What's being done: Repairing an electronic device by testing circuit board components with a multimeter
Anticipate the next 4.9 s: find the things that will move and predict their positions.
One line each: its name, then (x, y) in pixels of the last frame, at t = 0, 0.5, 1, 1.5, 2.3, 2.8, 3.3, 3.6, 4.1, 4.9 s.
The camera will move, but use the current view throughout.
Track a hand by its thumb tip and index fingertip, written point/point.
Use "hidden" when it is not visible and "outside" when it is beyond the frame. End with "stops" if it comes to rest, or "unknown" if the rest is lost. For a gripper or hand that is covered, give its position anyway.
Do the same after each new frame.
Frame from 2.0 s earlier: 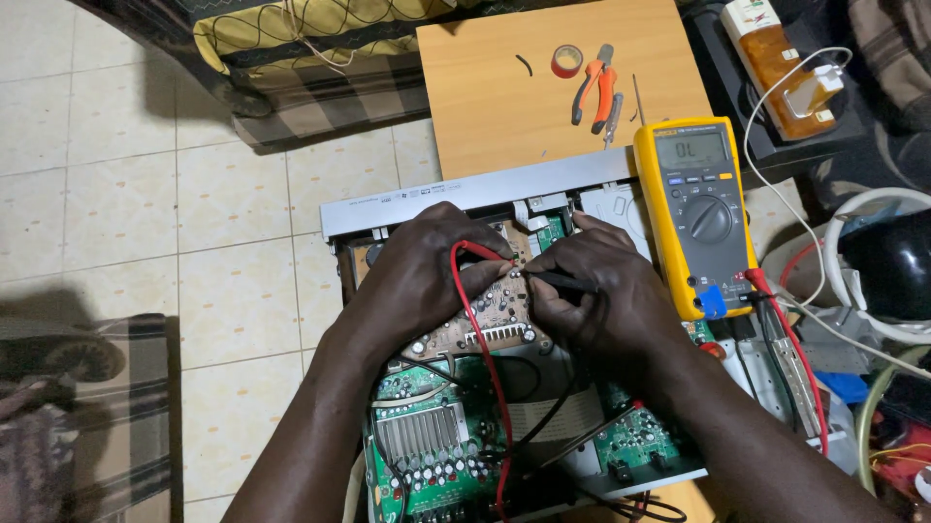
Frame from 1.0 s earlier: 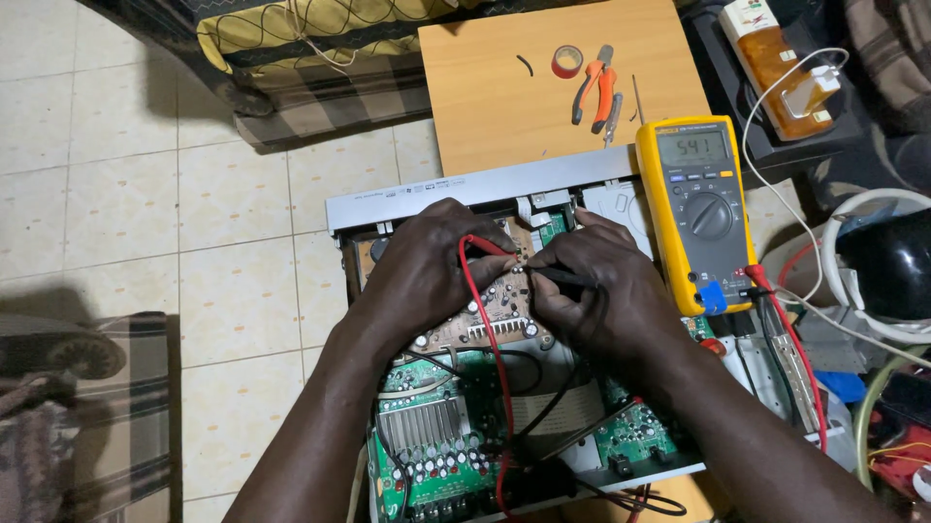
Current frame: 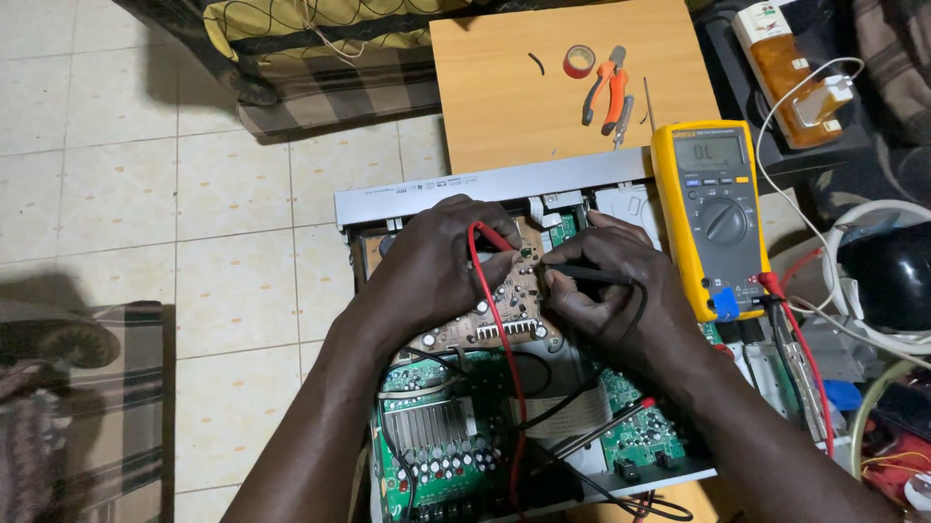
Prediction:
black multimeter probe: (586, 272) (588, 276) (584, 273) (575, 257) (566, 250) (562, 257) (561, 258) (579, 246) stops
right hand: (553, 279)/(553, 262) (549, 280)/(554, 266) (548, 275)/(555, 257) (551, 264)/(552, 243) (541, 269)/(542, 253) (537, 273)/(538, 257) (537, 272)/(534, 258) (550, 271)/(550, 252) (542, 273)/(545, 256) (551, 265)/(553, 250)

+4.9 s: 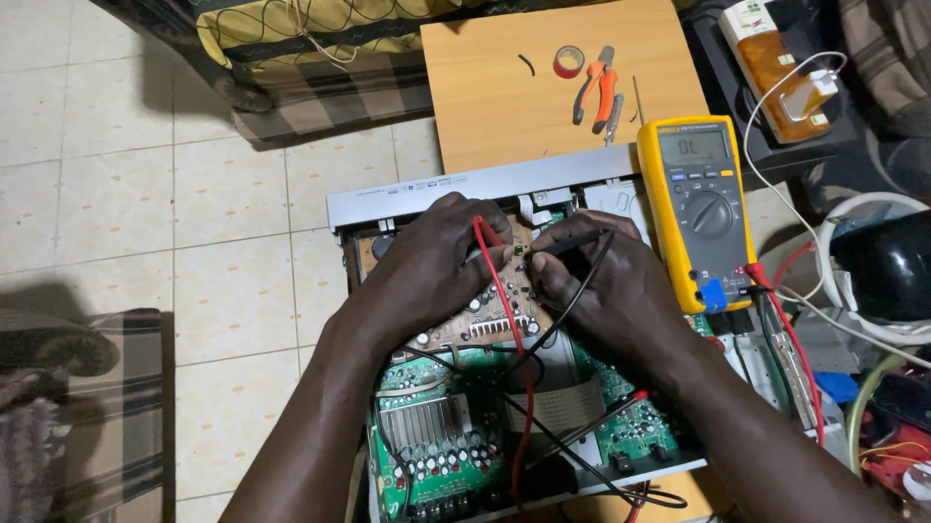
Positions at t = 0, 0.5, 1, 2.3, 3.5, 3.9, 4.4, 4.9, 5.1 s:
red multimeter probe: (492, 235) (491, 236) (490, 235) (492, 234) (479, 216) (485, 228) (502, 243) stops
black multimeter probe: (572, 243) (561, 247) (554, 251) (563, 244) (552, 236) stops
left hand: (519, 245)/(511, 240) (517, 246)/(513, 238) (519, 246)/(514, 238) (513, 247)/(514, 237) (510, 233)/(508, 227) (518, 244)/(518, 233) (530, 260)/(537, 243) (528, 266)/(533, 253) (528, 268)/(536, 250)
right hand: (540, 261)/(542, 247) (530, 266)/(534, 247) (528, 270)/(527, 249) (539, 266)/(540, 250) (524, 257)/(524, 242) stops

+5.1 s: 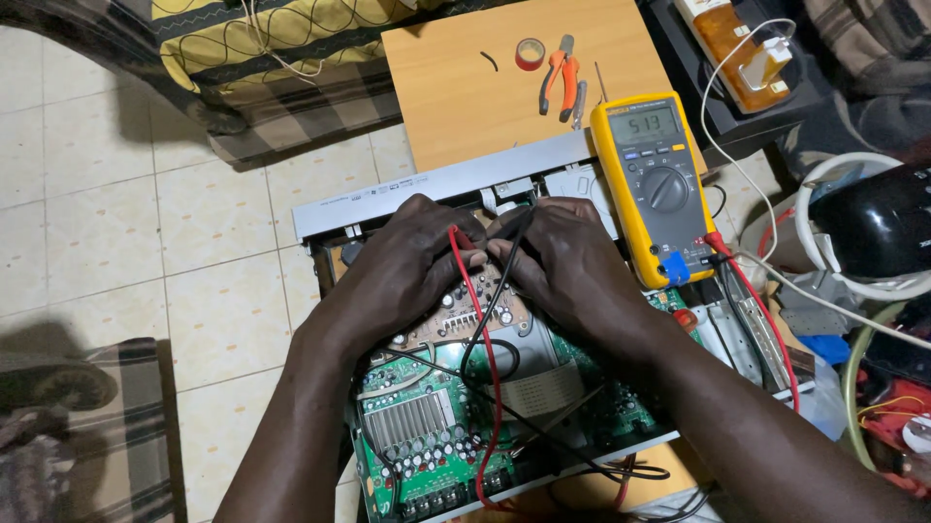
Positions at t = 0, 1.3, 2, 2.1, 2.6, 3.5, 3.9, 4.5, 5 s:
red multimeter probe: (464, 240) (434, 209) (436, 209) (438, 213) (444, 220) (445, 225) (450, 231) (458, 239) (457, 239)
black multimeter probe: (511, 227) (537, 212) (535, 212) (535, 213) (533, 213) (536, 214) (536, 231) (534, 240) (531, 241)
left hand: (487, 258)/(497, 240) (462, 223)/(460, 223) (463, 225)/(461, 224) (467, 230)/(463, 226) (475, 240)/(473, 232) (480, 254)/(477, 239) (480, 262)/(477, 242) (482, 265)/(479, 254) (482, 267)/(480, 257)
right hand: (490, 249)/(491, 237) (503, 234)/(502, 224) (506, 235)/(505, 224) (505, 235)/(505, 226) (506, 233)/(505, 224) (506, 235)/(502, 222) (509, 249)/(499, 229) (512, 263)/(512, 236) (510, 268)/(510, 244)

